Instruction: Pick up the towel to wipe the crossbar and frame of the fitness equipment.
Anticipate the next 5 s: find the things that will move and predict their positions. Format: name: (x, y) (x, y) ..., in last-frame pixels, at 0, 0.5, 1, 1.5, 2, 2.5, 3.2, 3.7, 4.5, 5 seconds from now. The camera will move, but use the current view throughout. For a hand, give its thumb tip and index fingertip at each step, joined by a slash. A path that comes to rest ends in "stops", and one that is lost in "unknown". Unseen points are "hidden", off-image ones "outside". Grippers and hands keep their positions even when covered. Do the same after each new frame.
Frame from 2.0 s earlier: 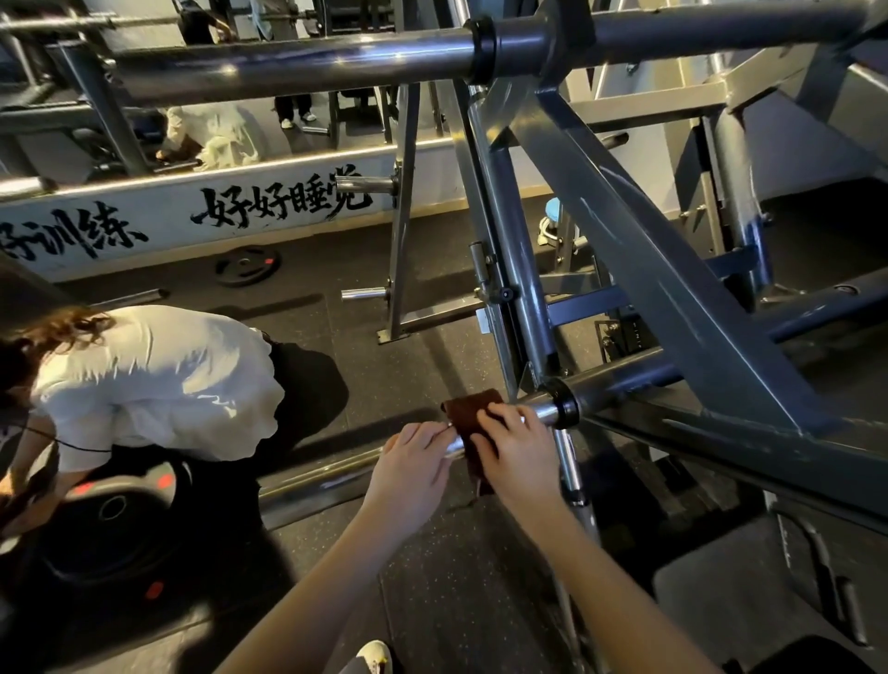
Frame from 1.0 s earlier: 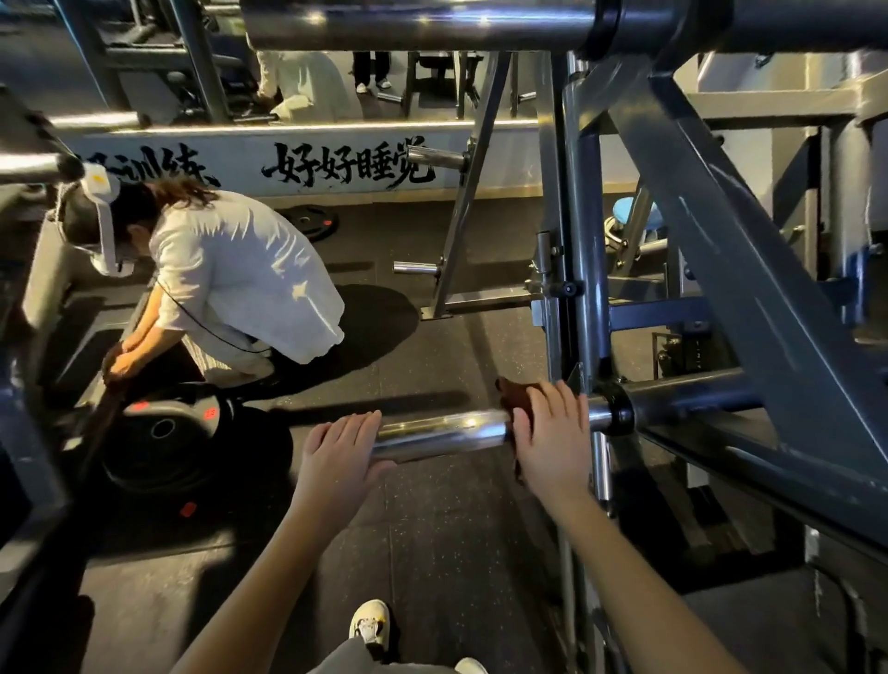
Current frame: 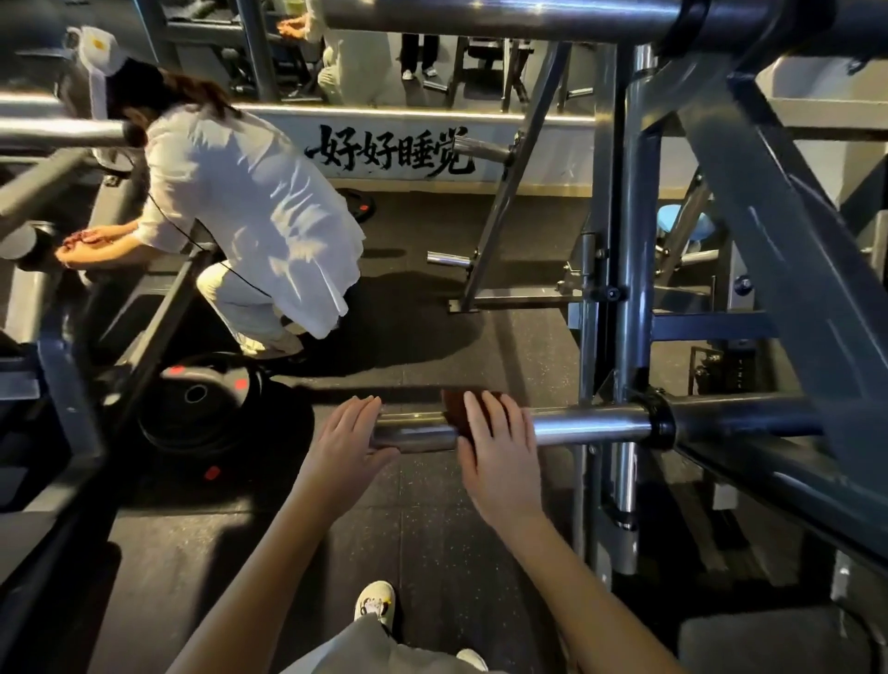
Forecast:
dark reddish-brown towel: (468, 410) (420, 414) (411, 412) (409, 418) (441, 421) (461, 413) (409, 418) (476, 417) (479, 418) (604, 425)
left hand: (395, 445)/(376, 391) (371, 430)/(376, 392) (367, 431)/(372, 395) (367, 430)/(367, 394) (367, 426)/(367, 396) (372, 428)/(365, 392) (373, 427)/(364, 397) (373, 427)/(364, 395) (384, 420)/(384, 391) (518, 440)/(523, 389)
right hand: (460, 438)/(470, 396) (426, 436)/(425, 391) (418, 426)/(424, 396) (409, 454)/(413, 414) (445, 416)/(446, 399) (449, 437)/(454, 405) (425, 445)/(419, 409) (477, 443)/(479, 404) (488, 448)/(484, 405) (603, 436)/(607, 393)

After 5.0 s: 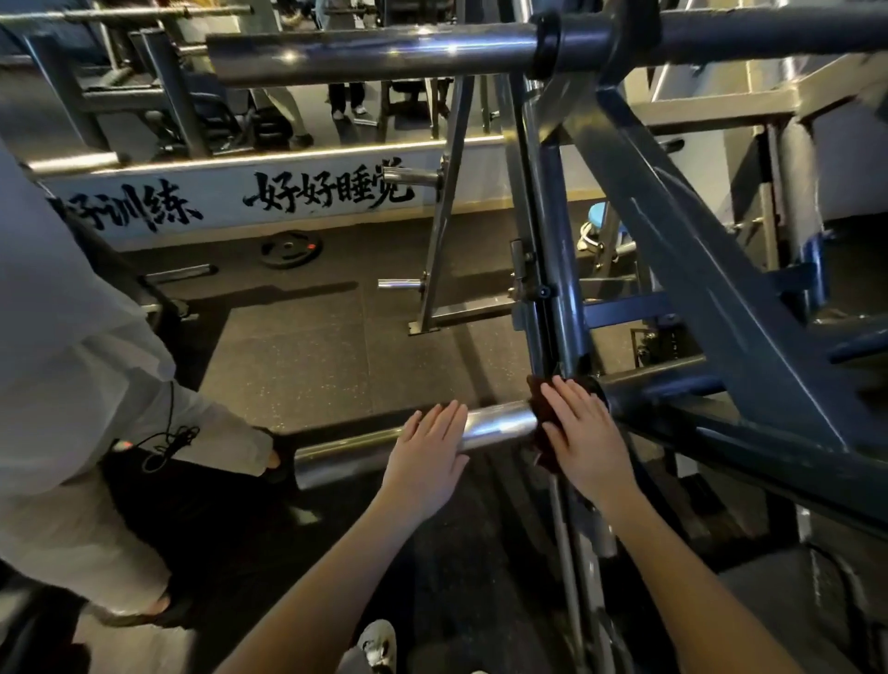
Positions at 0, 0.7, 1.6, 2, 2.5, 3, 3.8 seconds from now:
dark reddish-brown towel: (547, 414) (517, 421) (757, 308) (757, 295) (749, 285) (729, 261) (708, 229)
left hand: (467, 443)/(465, 394) (470, 441)/(464, 393) (609, 343)/(621, 303) (704, 247)/(718, 204) (694, 251)/(713, 216) (689, 241)/(712, 213) (634, 147)/(644, 118)
right hand: (547, 424)/(545, 384) (516, 451)/(509, 398) (755, 328)/(791, 282) (731, 317)/(783, 275) (738, 298)/(784, 261) (718, 272)/(754, 235) (689, 245)/(732, 204)

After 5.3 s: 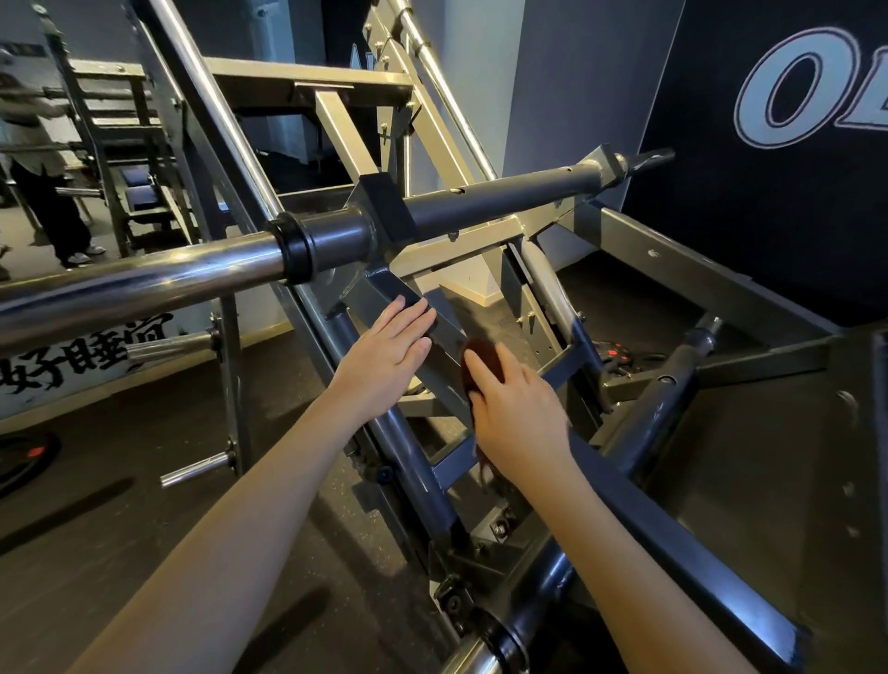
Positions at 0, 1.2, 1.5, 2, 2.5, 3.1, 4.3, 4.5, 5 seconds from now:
dark reddish-brown towel: (477, 366) (450, 355) (466, 367) (507, 403) (512, 406) (475, 377) (481, 394) (470, 391) (472, 394)
left hand: (425, 333)/(430, 302) (425, 333)/(431, 302) (425, 332)/(431, 302) (428, 333)/(432, 303) (427, 333)/(431, 302) (428, 333)/(432, 302) (426, 332)/(432, 304) (443, 343)/(453, 332) (433, 371)/(419, 359)
right hand: (472, 390)/(473, 343) (460, 365)/(455, 326) (476, 375)/(465, 331) (514, 416)/(513, 360) (517, 425)/(521, 371) (486, 394)/(484, 352) (490, 391)/(474, 348) (472, 379)/(460, 335) (489, 394)/(478, 361)

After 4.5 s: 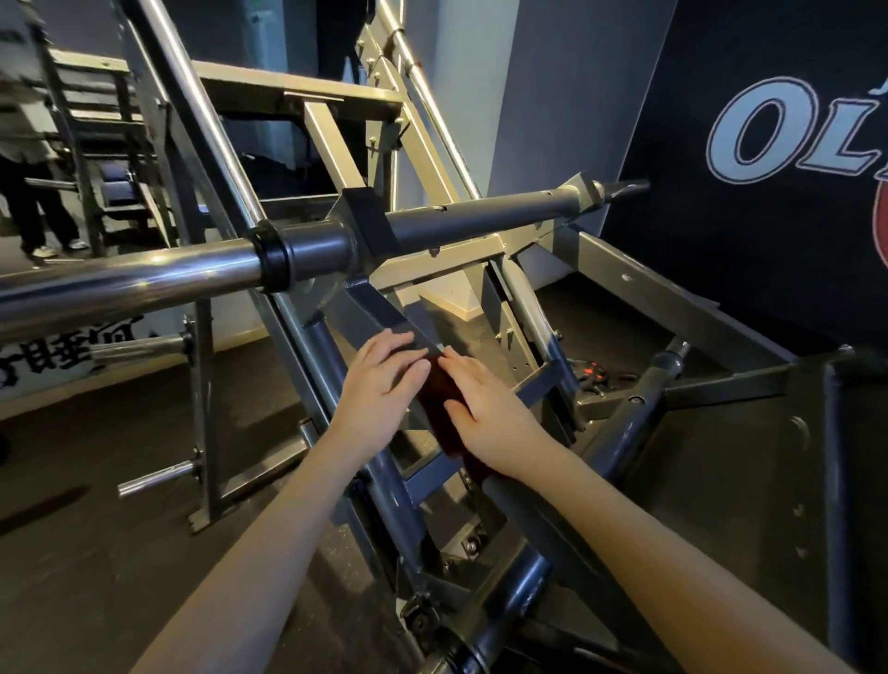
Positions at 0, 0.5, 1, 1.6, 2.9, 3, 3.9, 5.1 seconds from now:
dark reddish-brown towel: (443, 406) (444, 409) (420, 380) (397, 365) (499, 468) (461, 437) (462, 438) (444, 419)
left hand: (418, 358)/(429, 347) (407, 385)/(393, 372) (410, 353)/(365, 343) (382, 349)/(350, 336) (503, 469)/(455, 436) (460, 436)/(419, 408) (458, 430)/(416, 407) (443, 412)/(400, 395)
right hand: (445, 395)/(435, 350) (461, 410)/(451, 376) (477, 399)/(453, 370) (473, 401)/(445, 374) stops

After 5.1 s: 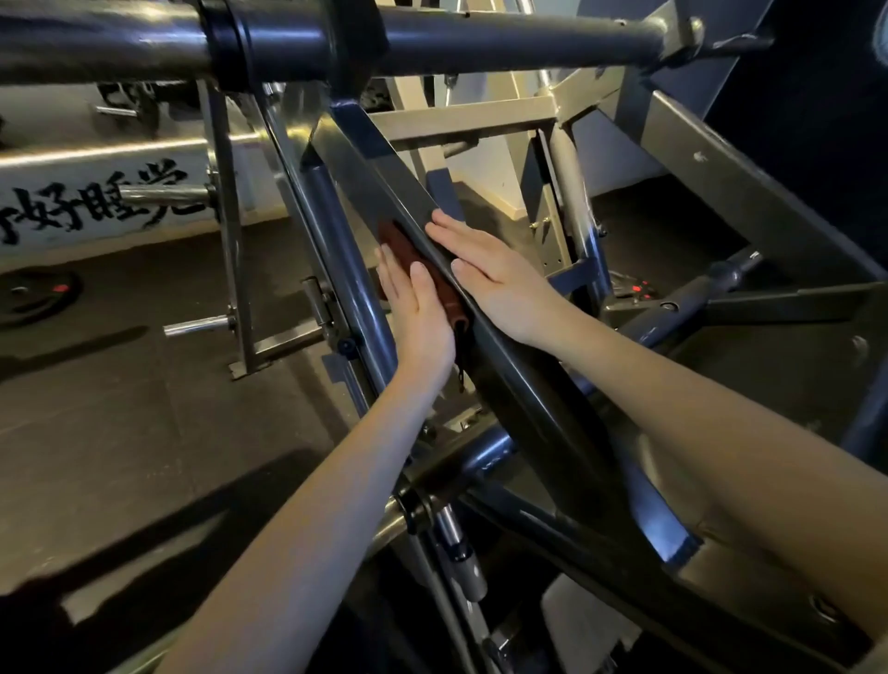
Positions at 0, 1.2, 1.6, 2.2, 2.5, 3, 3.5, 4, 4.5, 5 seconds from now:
dark reddish-brown towel: (423, 272) (528, 404) (540, 410) (510, 394) (528, 417) (502, 379) (470, 330) (470, 327) (455, 321) (520, 497)
left hand: (418, 259)/(381, 241) (541, 415)/(485, 363) (571, 423)/(502, 366) (521, 399)/(469, 355) (556, 427)/(488, 378) (518, 383)/(459, 340) (477, 326)/(426, 295) (471, 323)/(430, 288) (450, 321)/(437, 300) (512, 481)/(516, 464)
right hand: (454, 257)/(431, 222) (449, 258)/(425, 221) (453, 256)/(428, 221) (452, 257)/(426, 220) (453, 257)/(428, 221) (451, 258)/(425, 222) (452, 256)/(429, 221) (452, 257)/(426, 221) (459, 272)/(441, 236) (643, 502)/(594, 445)

